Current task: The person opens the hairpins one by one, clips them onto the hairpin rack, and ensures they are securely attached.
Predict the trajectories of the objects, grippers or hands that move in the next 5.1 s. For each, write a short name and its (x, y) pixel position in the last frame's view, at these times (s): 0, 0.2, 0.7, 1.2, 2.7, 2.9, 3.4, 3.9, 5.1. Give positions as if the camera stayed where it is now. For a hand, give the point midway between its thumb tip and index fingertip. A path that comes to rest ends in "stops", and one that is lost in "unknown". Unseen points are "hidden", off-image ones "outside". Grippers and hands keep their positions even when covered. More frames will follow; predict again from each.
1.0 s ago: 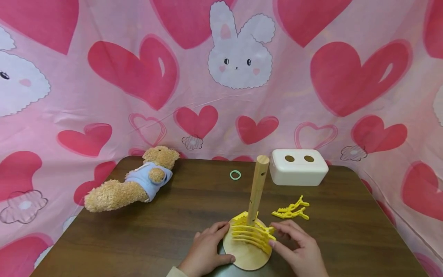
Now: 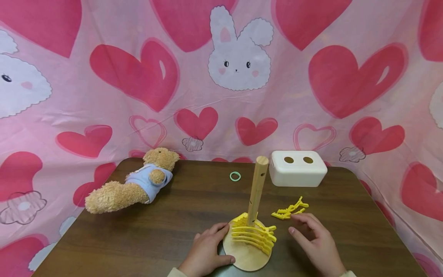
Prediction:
yellow hair clip: (288, 215) (288, 215) (288, 215) (289, 211) (287, 215) (286, 217) (282, 219) (277, 225) (269, 225)
right hand: (291, 224) (294, 222) (299, 225) (303, 224) (299, 228) (299, 231) (297, 237) (294, 241) (284, 241)

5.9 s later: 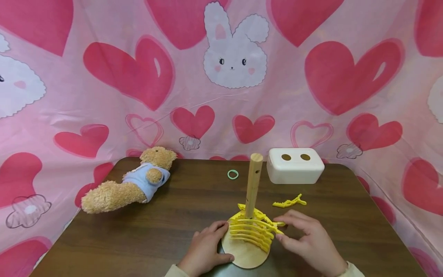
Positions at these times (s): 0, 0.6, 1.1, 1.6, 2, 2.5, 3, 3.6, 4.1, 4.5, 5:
right hand: (275, 233) (272, 234) (268, 232) (270, 226) (276, 217) (283, 203) (288, 199) (300, 203) (305, 205) (304, 202) (302, 205)

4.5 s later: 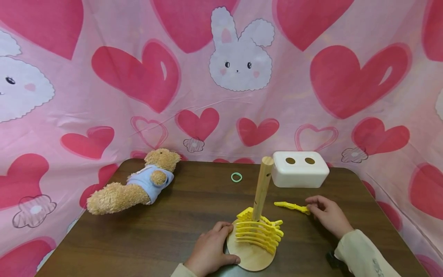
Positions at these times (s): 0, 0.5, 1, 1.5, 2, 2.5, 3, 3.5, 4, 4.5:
yellow hair clip: (293, 206) (292, 206) (292, 207) (292, 206) (292, 207) (294, 209) (291, 215) (287, 219) (276, 219) (271, 217)
right hand: (309, 206) (307, 208) (307, 212) (306, 214) (307, 216) (309, 221) (307, 227) (303, 232) (290, 232) (285, 229)

